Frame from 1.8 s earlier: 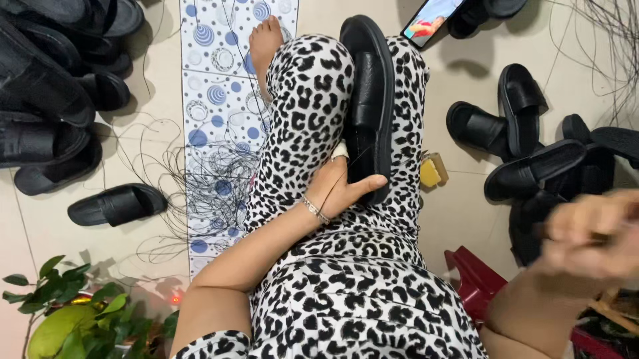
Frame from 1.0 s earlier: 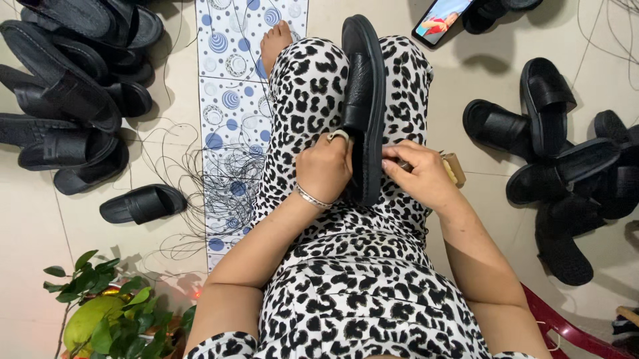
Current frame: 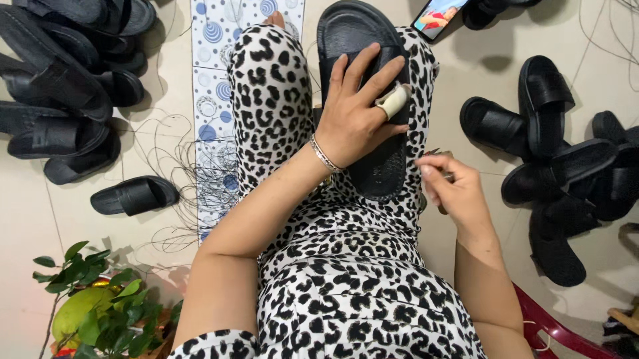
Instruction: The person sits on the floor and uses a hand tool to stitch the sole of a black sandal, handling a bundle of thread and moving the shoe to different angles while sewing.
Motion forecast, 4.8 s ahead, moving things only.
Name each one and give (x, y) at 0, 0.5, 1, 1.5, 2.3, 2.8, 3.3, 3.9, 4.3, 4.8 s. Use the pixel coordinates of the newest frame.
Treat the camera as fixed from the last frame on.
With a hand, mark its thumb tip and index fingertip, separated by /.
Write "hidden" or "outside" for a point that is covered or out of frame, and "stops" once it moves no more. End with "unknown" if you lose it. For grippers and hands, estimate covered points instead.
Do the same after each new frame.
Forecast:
black slide sandal: (365, 100) (374, 105) (388, 106) (392, 107) (382, 116) (369, 125) (370, 125) (370, 125) (386, 122) (383, 118)
stitching awl: (444, 176) (421, 153) (439, 179) (431, 178) (419, 176) (409, 177) (404, 182) (425, 202) (417, 200) (477, 168)
left hand: (409, 127)/(404, 92) (392, 123)/(404, 62) (407, 133)/(415, 76) (409, 135)/(420, 75) (388, 191)/(371, 169) (354, 173)/(348, 173) (352, 166)/(344, 163) (345, 162)/(332, 167) (359, 138)/(365, 122) (384, 172)/(384, 112)
right hand: (424, 168)/(416, 163) (403, 142)/(405, 137) (452, 149)/(452, 160) (392, 189)/(382, 191) (407, 174)/(402, 152) (389, 170)/(384, 167) (384, 175)/(383, 171) (418, 192)/(411, 193) (427, 162)/(421, 165) (470, 167)/(482, 135)

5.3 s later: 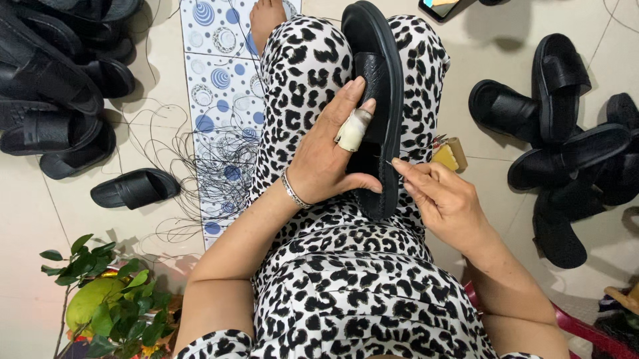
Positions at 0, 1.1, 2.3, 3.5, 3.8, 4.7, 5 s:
stitching awl: (407, 174) (408, 172) (412, 172) (409, 172) (445, 172) (431, 150) (430, 149)
left hand: (389, 190)/(372, 104) (394, 189)/(378, 100) (394, 191)/(376, 103) (393, 191)/(376, 103) (397, 189)/(379, 106) (370, 137)/(356, 152) (364, 134)/(355, 149)
right hand: (408, 184)/(399, 164) (411, 174)/(399, 158) (410, 172)/(399, 159) (410, 174)/(397, 158) (425, 176)/(428, 144) (416, 150)/(426, 119) (415, 149)/(426, 117)

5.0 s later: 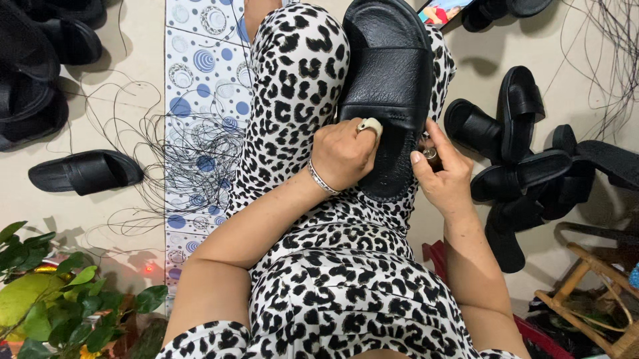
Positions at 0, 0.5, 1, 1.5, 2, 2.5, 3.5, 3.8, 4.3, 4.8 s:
black slide sandal: (387, 98) (388, 121) (378, 124) (354, 121) (349, 124) (364, 118) (379, 118) (381, 118) (377, 111) (383, 101)
stitching awl: (429, 153) (431, 181) (424, 185) (422, 184) (422, 188) (466, 180) (410, 176) (411, 174) (412, 175) (428, 163)
left hand: (374, 130)/(362, 145) (350, 154)/(344, 163) (392, 221)/(357, 196) (365, 208)/(349, 151) (337, 205)/(347, 158) (382, 203)/(338, 169) (370, 192)/(346, 196) (359, 188)/(336, 193) (346, 155)/(329, 171) (381, 122)/(375, 134)
right hand: (415, 151)/(429, 121) (414, 175)/(416, 155) (403, 179)/(399, 183) (403, 178)/(398, 191) (424, 182)/(419, 191) (458, 176)/(453, 151) (418, 183)/(402, 171) (421, 183)/(403, 171) (423, 184)/(406, 168) (417, 162)/(432, 133)

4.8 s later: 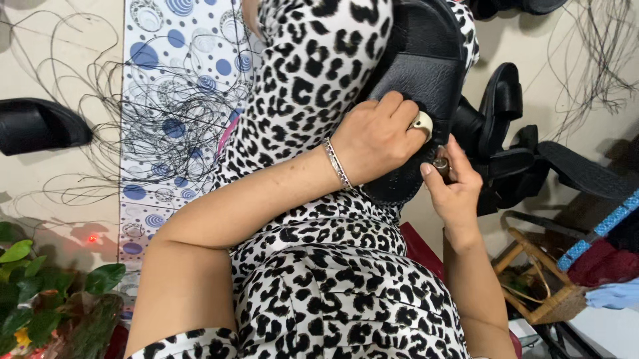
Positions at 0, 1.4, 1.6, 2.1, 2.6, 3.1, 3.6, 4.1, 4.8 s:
black slide sandal: (419, 98) (411, 105) (402, 107) (398, 109) (406, 109) (408, 111) (421, 114) stops
stitching awl: (440, 165) (444, 173) (423, 184) (423, 190) (433, 191) (433, 189) (432, 187) (428, 185) (417, 180)
left hand: (420, 124)/(408, 135) (402, 177)/(378, 168) (389, 174)/(366, 176) (375, 168)/(352, 172) (375, 157)/(363, 157) (377, 157)/(368, 154) (400, 166)/(387, 137) (413, 199)/(422, 123) (414, 220)/(418, 124)
right hand: (428, 162)/(450, 134) (445, 175)/(443, 155) (416, 182)/(418, 164) (414, 189)/(416, 171) (426, 189)/(425, 167) (429, 194)/(426, 177) (431, 193)/(425, 176) (430, 193)/(423, 172) (416, 184)/(408, 172)

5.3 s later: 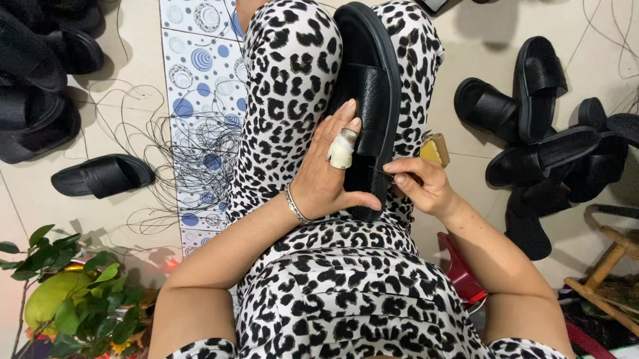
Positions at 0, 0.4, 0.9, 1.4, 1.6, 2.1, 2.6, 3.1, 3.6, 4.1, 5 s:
stitching awl: (405, 176) (402, 179) (389, 171) (382, 177) (385, 183) (402, 193) (400, 180) (400, 179) (400, 178) (399, 177) (396, 190)
left hand: (386, 208)/(360, 119) (388, 209)/(364, 121) (384, 209)/(357, 117) (392, 195)/(354, 117) (393, 198)/(356, 118) (391, 195)/(354, 115) (392, 195)/(354, 113) (391, 196)/(354, 114) (391, 197)/(354, 114) (392, 199)/(355, 115) (394, 204)/(360, 117)
right hand: (399, 176)/(386, 164) (395, 182)/(385, 167) (387, 173)/(384, 167) (386, 180)/(383, 167) (389, 186)/(385, 176) (403, 198)/(404, 181) (397, 181)/(393, 174) (397, 178)/(391, 171) (399, 177)/(393, 170) (397, 178)/(392, 173) (393, 191)/(388, 179)

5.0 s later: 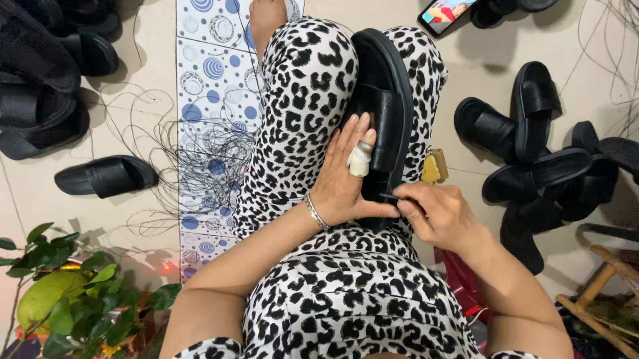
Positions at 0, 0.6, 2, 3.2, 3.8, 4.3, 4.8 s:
stitching awl: (404, 200) (412, 196) (408, 193) (405, 184) (393, 190) (413, 218) (471, 266)
left hand: (402, 213)/(374, 131) (400, 209)/(374, 129) (381, 189)/(373, 183) (382, 192)/(371, 194) (393, 206)/(356, 169) (394, 213)/(359, 175) (398, 209)/(356, 173)
right hand: (401, 202)/(397, 190) (386, 186)/(390, 188) (411, 197)/(400, 181) (417, 191)/(401, 185) (394, 192)/(396, 189) (407, 224)/(403, 218) (438, 277)/(431, 271)

